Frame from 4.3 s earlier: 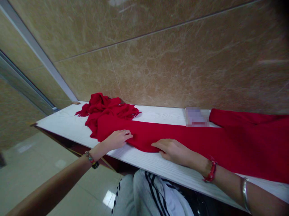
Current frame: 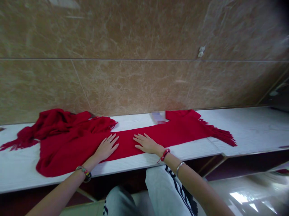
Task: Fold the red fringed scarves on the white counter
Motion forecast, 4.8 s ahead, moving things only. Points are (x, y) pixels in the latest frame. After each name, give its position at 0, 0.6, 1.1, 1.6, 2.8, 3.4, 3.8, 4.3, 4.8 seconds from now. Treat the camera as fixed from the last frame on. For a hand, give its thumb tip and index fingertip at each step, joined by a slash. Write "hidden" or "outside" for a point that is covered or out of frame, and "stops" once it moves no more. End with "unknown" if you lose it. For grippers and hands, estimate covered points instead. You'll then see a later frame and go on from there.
left hand: (118, 145)/(119, 137) (138, 137)/(136, 129) (139, 139)/(139, 132) (140, 139)/(139, 131) (143, 140)/(141, 132) (142, 140)/(140, 132) (138, 138)/(135, 131) (136, 141)/(134, 134) (130, 148)/(130, 140)
right hand: (136, 147)/(133, 139) (155, 136)/(152, 128) (191, 131)/(186, 125) (176, 126)/(173, 120) (156, 138)/(152, 130) (162, 134)/(160, 128) (155, 137)/(153, 130) (143, 143)/(140, 135) (140, 152)/(134, 144)

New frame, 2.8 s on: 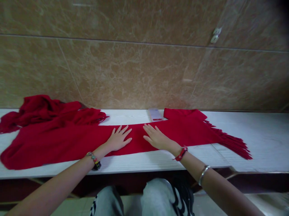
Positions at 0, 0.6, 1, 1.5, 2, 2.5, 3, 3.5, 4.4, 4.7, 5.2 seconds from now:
long red fringed scarf: (135, 139) (135, 139) (135, 139) (135, 139) (135, 139) (126, 138) (125, 137) (123, 138) (121, 138) (124, 137) (124, 139)
left hand: (131, 139)/(132, 130) (131, 138)/(131, 129) (126, 136)/(125, 128) (123, 140)/(123, 131) (113, 146)/(116, 137) (101, 153)/(108, 151) (102, 150)/(104, 152) (105, 153)/(109, 153) (96, 150)/(101, 155) (95, 151)/(98, 157) (85, 152)/(88, 158)
right hand: (146, 138)/(144, 128) (154, 134)/(153, 127) (146, 137)/(145, 128) (130, 143)/(129, 133) (122, 153)/(119, 143) (120, 157)/(117, 152) (120, 151)/(119, 153) (121, 157)/(117, 156) (122, 158)/(114, 158) stops

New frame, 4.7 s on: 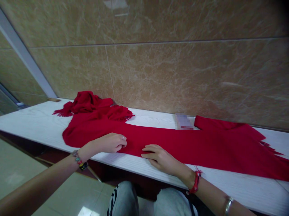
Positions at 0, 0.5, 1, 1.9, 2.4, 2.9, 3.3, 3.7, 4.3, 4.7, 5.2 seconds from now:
long red fringed scarf: (149, 138) (146, 139) (152, 139) (152, 139) (152, 139) (152, 139) (152, 139) (154, 140) (150, 138) (157, 131) (201, 125)
left hand: (124, 146)/(126, 151) (115, 144)/(117, 150) (130, 144)/(135, 140) (138, 134)/(139, 127) (138, 133)/(138, 126) (136, 134)/(138, 127) (145, 131)/(147, 125) (164, 131)/(163, 129) (162, 128)/(161, 128) (171, 118)/(170, 116) (242, 97)/(244, 96)
right hand: (148, 159)/(140, 157) (148, 159)/(140, 157) (148, 155)/(142, 151) (165, 146)/(162, 137) (210, 142)/(206, 131) (250, 138)/(243, 131) (193, 158)/(187, 147) (185, 161)/(176, 156) (174, 157)/(172, 157) (186, 150)/(185, 151) outside

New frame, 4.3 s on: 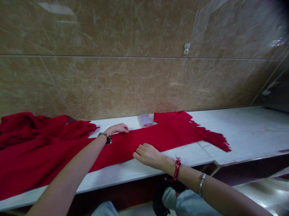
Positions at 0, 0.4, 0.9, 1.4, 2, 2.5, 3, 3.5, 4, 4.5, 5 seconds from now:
long red fringed scarf: (122, 146) (125, 138) (156, 121) (163, 135) (153, 132) (150, 132) (149, 134) (148, 134) (148, 135) (143, 138) (143, 138)
left hand: (128, 133)/(128, 133) (131, 122)/(132, 121) (169, 97)/(171, 96) (183, 115)/(184, 115) (168, 146)/(170, 136) (156, 142)/(165, 139) (169, 142)/(173, 142) (166, 138)/(171, 138) (176, 143)/(175, 143) (180, 140)/(171, 127) (185, 142)/(172, 128)
right hand: (137, 156)/(136, 157) (142, 146)/(142, 148) (197, 115)/(193, 117) (207, 133)/(202, 132) (205, 135)/(201, 135) (204, 127)/(201, 127) (204, 132)/(201, 132) (206, 132)/(202, 131) (200, 130)/(194, 130) (176, 125)/(174, 119) (177, 124)/(176, 118)

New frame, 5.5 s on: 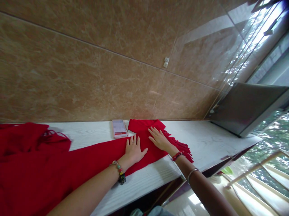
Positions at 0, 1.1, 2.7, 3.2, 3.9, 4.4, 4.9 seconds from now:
long red fringed scarf: (106, 155) (102, 156) (116, 155) (85, 158) (94, 156) stops
left hand: (147, 148)/(138, 137) (140, 141)/(144, 137) (129, 143)/(129, 132) unknown
right hand: (149, 137)/(148, 129) (157, 131)/(157, 123) (158, 129)/(156, 122) (150, 131)/(147, 127) (153, 145)/(152, 137) (127, 156)/(125, 144) (128, 169)/(124, 161)

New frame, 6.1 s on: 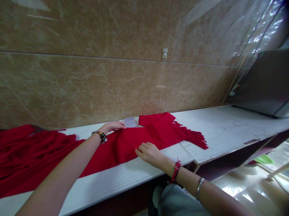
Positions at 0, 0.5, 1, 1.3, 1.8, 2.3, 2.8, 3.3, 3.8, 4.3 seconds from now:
long red fringed scarf: (120, 146) (119, 147) (128, 137) (145, 133) (147, 139) (146, 141) (129, 139) (123, 142) (121, 145) (121, 145)
left hand: (127, 130)/(125, 131) (127, 131)/(127, 131) (139, 114)/(140, 112) (160, 108)/(162, 107) (163, 118)/(163, 117) (163, 118)/(163, 115) (148, 146)/(154, 141) (147, 142)/(154, 141) (157, 136)/(156, 130) (156, 139)/(151, 130)
right hand: (139, 153)/(136, 152) (137, 152)/(136, 152) (153, 134)/(149, 132) (182, 127)/(177, 126) (185, 133)/(178, 130) (189, 134)/(182, 132) (173, 139)/(168, 136) (173, 138)/(169, 137) (169, 135)/(164, 130) (157, 129)/(156, 121)

